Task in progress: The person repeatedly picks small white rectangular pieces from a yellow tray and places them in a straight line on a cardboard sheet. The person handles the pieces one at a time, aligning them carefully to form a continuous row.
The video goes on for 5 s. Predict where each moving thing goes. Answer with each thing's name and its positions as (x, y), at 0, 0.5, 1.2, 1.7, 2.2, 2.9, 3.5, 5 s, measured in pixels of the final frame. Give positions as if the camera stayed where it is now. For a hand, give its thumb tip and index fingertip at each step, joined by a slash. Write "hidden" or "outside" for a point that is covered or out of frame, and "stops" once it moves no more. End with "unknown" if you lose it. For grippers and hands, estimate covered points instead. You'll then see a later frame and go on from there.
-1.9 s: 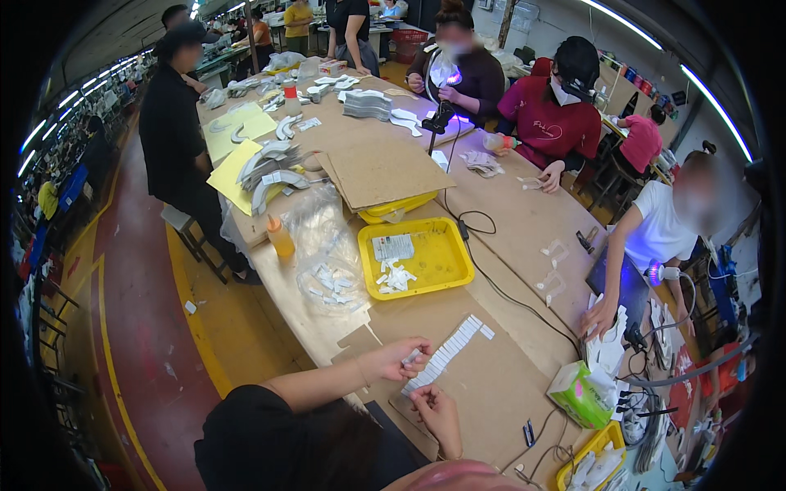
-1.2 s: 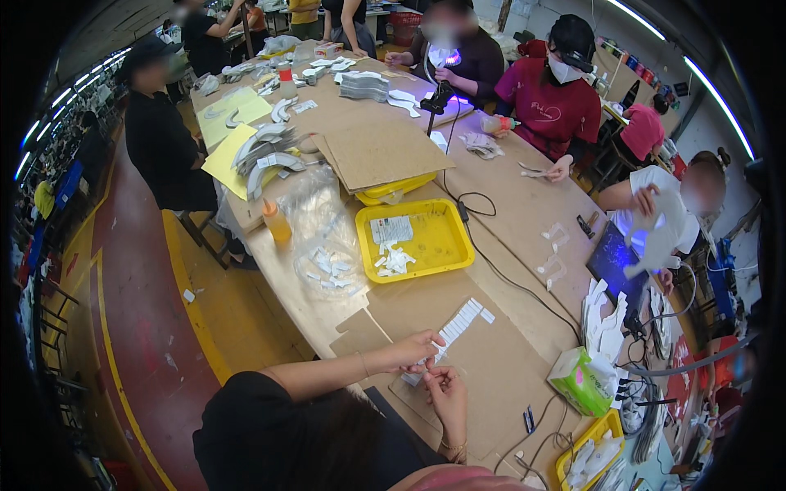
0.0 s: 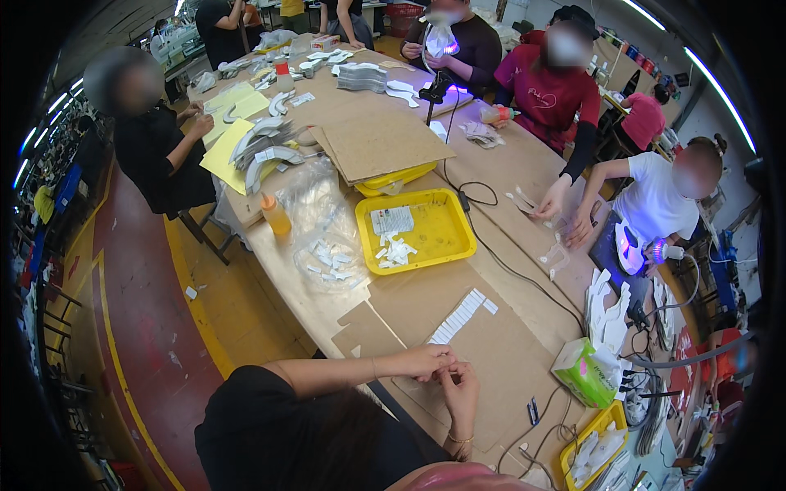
small white rectangular piece: hidden (443, 367) (452, 367) (463, 360) (465, 355) (468, 348) (487, 316) (487, 310)
handful of small white pieces: hidden hidden hidden (437, 343) (436, 357) hidden hidden (454, 330)
left hand: (453, 358)/(453, 365) (453, 359)/(451, 367) (450, 364)/(446, 364) (457, 352)/(448, 355) (459, 340)/(452, 365) (455, 341)/(451, 351) (456, 336)/(455, 340) (482, 295)/(486, 308)
right hand: (441, 368)/(441, 370) (453, 365)/(453, 367) (462, 367)/(459, 372) (473, 367)/(470, 364) (473, 367)/(477, 362) (479, 355)/(474, 357) (493, 318)/(490, 320) (469, 335)/(472, 329)

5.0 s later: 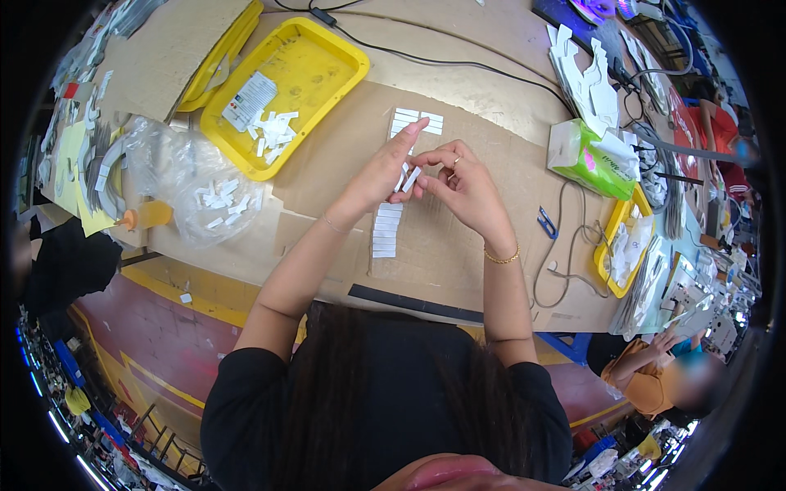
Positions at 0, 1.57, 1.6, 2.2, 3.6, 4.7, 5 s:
small white rectangular piece: (411, 179) (427, 203) (425, 208) (434, 150) (432, 138) stops
handful of small white pieces: (400, 179) (379, 216) (379, 220) hidden hidden hidden hidden
left hand: (410, 122)/(427, 127) (392, 160)/(417, 197) (393, 166)/(419, 207) (398, 171)/(403, 182) (362, 152)/(371, 158) (229, 250)/(205, 241) (259, 250)/(233, 239)
right hand: (422, 180)/(422, 169) (451, 208)/(452, 204) (449, 218)/(449, 215) (449, 155)/(450, 157) (464, 149)/(467, 144) (454, 297)/(461, 294) (452, 289)/(458, 282)

